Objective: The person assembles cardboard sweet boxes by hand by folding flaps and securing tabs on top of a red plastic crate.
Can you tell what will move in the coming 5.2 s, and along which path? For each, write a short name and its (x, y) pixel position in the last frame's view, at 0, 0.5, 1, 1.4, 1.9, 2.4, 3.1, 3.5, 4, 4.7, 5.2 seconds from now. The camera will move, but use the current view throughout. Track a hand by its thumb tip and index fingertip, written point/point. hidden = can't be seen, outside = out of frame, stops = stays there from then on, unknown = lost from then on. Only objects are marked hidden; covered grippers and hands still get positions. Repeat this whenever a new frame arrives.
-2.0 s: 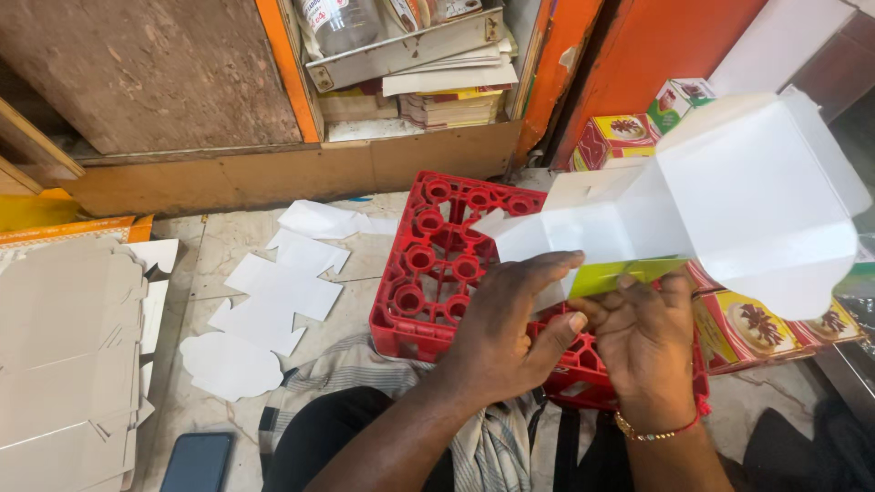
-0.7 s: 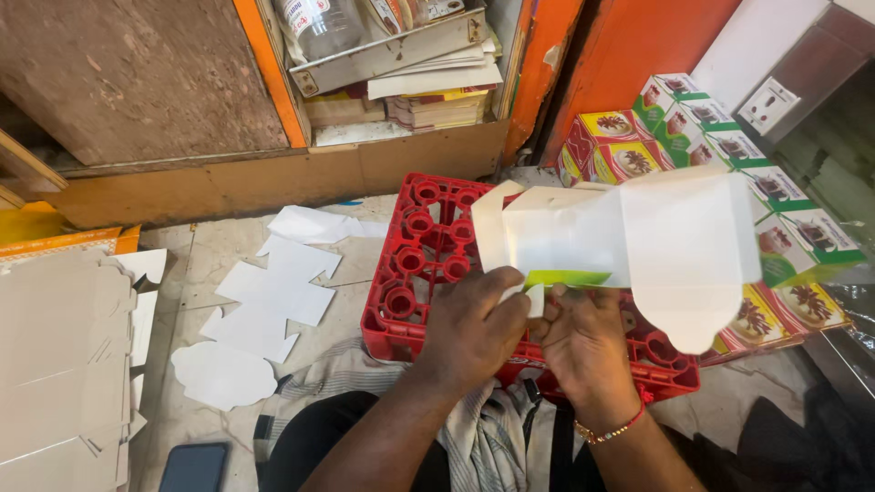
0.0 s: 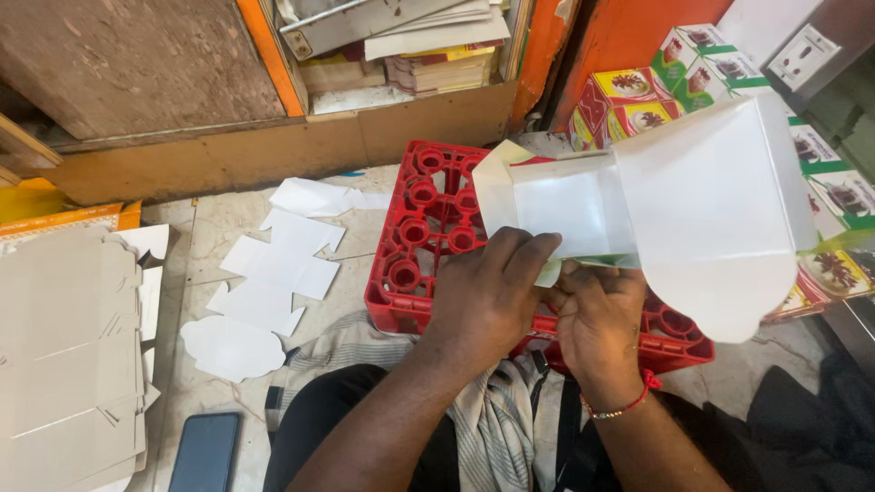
green and white cardboard sweet box: (588, 219) (581, 225) (569, 231) (561, 220) (562, 282) (538, 251) (520, 227) (540, 226) (539, 226) (539, 224) (553, 231)
left hand: (533, 280)/(547, 248) (541, 288)/(548, 271) (531, 285)/(530, 262) (557, 306)/(553, 267) (504, 282)/(503, 225) (513, 278)/(508, 232) (505, 263)/(500, 234) (516, 260)/(504, 226) (509, 266)/(497, 230) (510, 269)/(492, 223) (524, 278)/(504, 215)
right hand: (569, 266)/(584, 243) (570, 269)/(575, 255) (566, 273)/(561, 259) (574, 275)/(571, 248) (604, 250)/(576, 231) (602, 251)/(627, 208) (528, 288)/(540, 282) (545, 256)/(563, 256) (540, 269)/(547, 262) (539, 288)/(544, 273) (545, 283)/(556, 239)

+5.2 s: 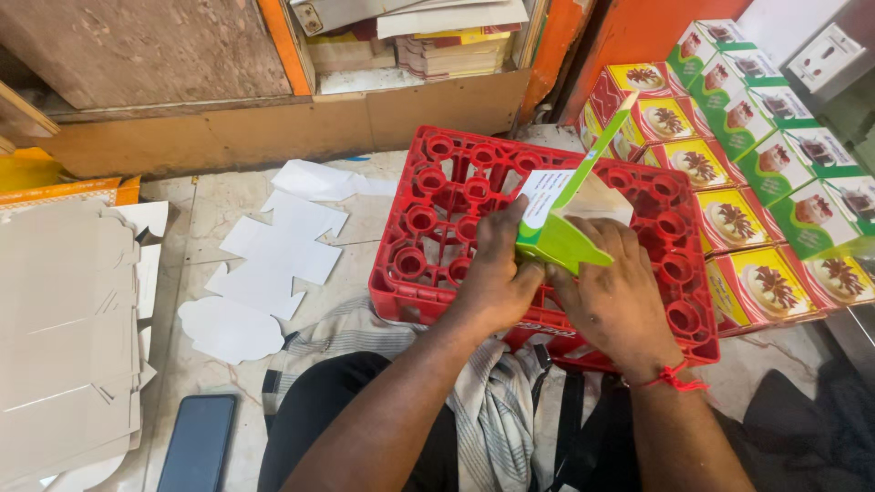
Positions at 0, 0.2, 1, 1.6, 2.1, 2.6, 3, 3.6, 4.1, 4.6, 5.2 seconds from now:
green and white cardboard sweet box: (569, 219) (575, 234) (517, 220) (552, 212) (551, 206) (563, 202) (553, 239) (572, 247) (528, 247) (559, 247) (554, 225)
left hand: (536, 266)/(518, 202) (546, 287)/(530, 216) (495, 209)/(452, 179) (552, 255)/(493, 186) (543, 248)/(528, 191) (552, 256)/(536, 201) (514, 226)/(508, 195) (528, 249)/(536, 210) (524, 237)/(494, 187) (543, 254)/(513, 187) (525, 233)/(498, 182)
right hand: (558, 271)/(573, 226) (551, 295)/(567, 252) (549, 255)/(607, 213) (564, 246)/(602, 209) (551, 258)/(595, 208) (559, 257)/(607, 205) (590, 239)/(615, 206) (585, 247)/(611, 205) (541, 299)/(561, 252) (580, 266)/(610, 213) (583, 245)/(617, 209)

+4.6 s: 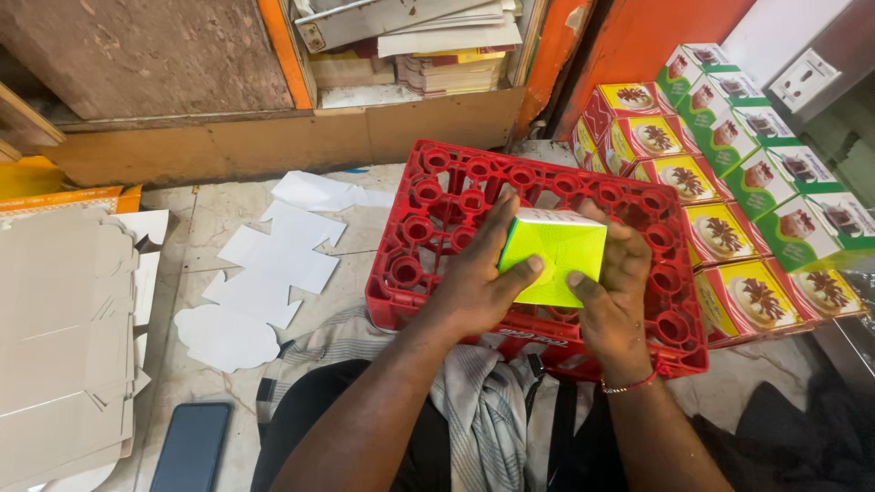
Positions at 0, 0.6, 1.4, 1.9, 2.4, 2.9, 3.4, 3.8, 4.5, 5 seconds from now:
green and white cardboard sweet box: (554, 257) (549, 236) (532, 249) (527, 242) (529, 239) (535, 246) (862, 263) (833, 283) (865, 281) (872, 279)
left hand: (538, 264)/(510, 198) (521, 243)/(495, 194) (517, 246)/(521, 228) (515, 248)/(516, 235) (519, 267)/(521, 233) (512, 260)/(522, 241) (505, 250)/(506, 235) (508, 258)/(502, 238) (522, 271)/(511, 245) (527, 273)/(514, 250)
right hand: (574, 276)/(603, 225) (577, 256)/(609, 221) (569, 256)/(562, 241) (560, 263)/(556, 252) (548, 269)/(558, 253) (532, 289)/(570, 223) (821, 279)/outside (819, 291)/outside (849, 295)/outside (834, 281)/outside

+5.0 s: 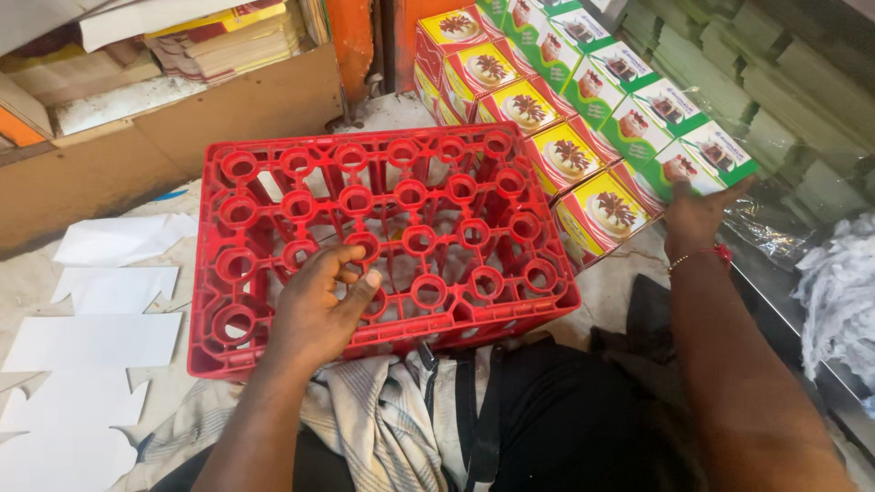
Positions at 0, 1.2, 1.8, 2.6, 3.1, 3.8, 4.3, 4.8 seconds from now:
white box blank with green underside: (86, 355) (86, 355) (116, 342) (46, 345) (139, 197) (289, 211) stops
left hand: (376, 278)/(359, 253) outside (203, 340)/(170, 338) (37, 345)/(28, 346) (253, 258)/(231, 259) (281, 304)/(244, 285) (298, 329)/(275, 317) (297, 305)/(281, 297)
right hand: (675, 175)/(754, 177) (521, 175)/(496, 133) (254, 323)/(254, 253) (227, 325)/(225, 290) (342, 191)/(312, 174) (348, 314)/(343, 244) (345, 319)/(335, 286) (344, 295)/(342, 286)

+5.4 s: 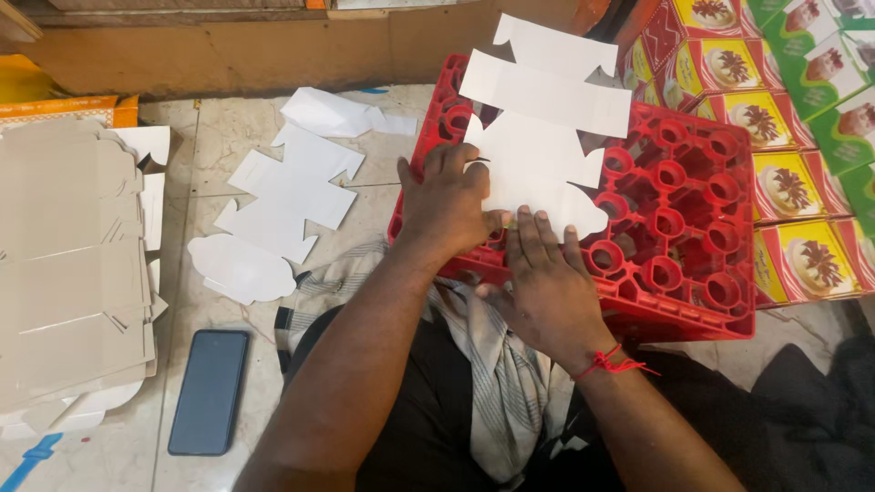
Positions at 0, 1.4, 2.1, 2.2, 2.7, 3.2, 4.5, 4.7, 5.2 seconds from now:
white box blank with green underside: (540, 134) (622, 194) (627, 193) (629, 195) (625, 196) (629, 201) (612, 201) stops
left hand: (502, 223)/(480, 185) (530, 249)/(525, 227) (528, 214)/(527, 185) (527, 217)/(527, 186) (502, 220)/(487, 166) (518, 225)/(491, 164) (508, 250)/(523, 228) (515, 267)/(524, 229) (514, 281)/(521, 229)
right hand: (483, 287)/(517, 220) (578, 262)/(567, 221) (548, 259)/(560, 209) (534, 272)/(541, 212) (535, 274)/(546, 221) (527, 279)/(547, 224) (571, 238)/(572, 221) (534, 268)/(561, 217) (563, 272)/(572, 226)

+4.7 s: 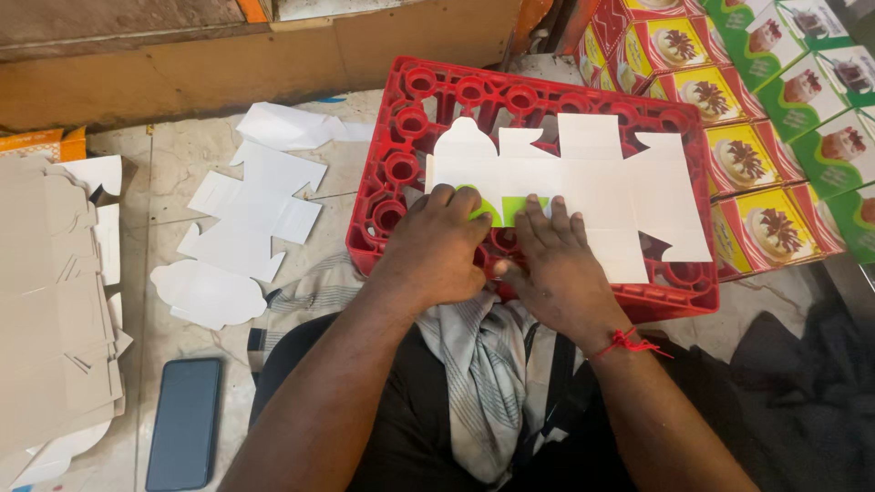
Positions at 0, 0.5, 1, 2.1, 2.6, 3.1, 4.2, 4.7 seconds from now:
white box blank with green underside: (570, 191) (571, 188) (563, 186) (532, 190) (527, 190) (457, 202) (450, 186) (450, 185)
left hand: (478, 268)/(483, 229) (478, 282)/(481, 228) (493, 271)/(474, 211) (529, 300)/(512, 220) (522, 307)/(518, 228) (532, 276)/(525, 234) (525, 291)/(503, 230) (512, 283)/(501, 230)
right hand: (499, 265)/(522, 211) (529, 268)/(534, 219) (534, 268)/(543, 215) (552, 249)/(554, 218) (540, 284)/(549, 225) (536, 292)/(565, 210) (535, 309)/(538, 234) (561, 299)/(574, 237)

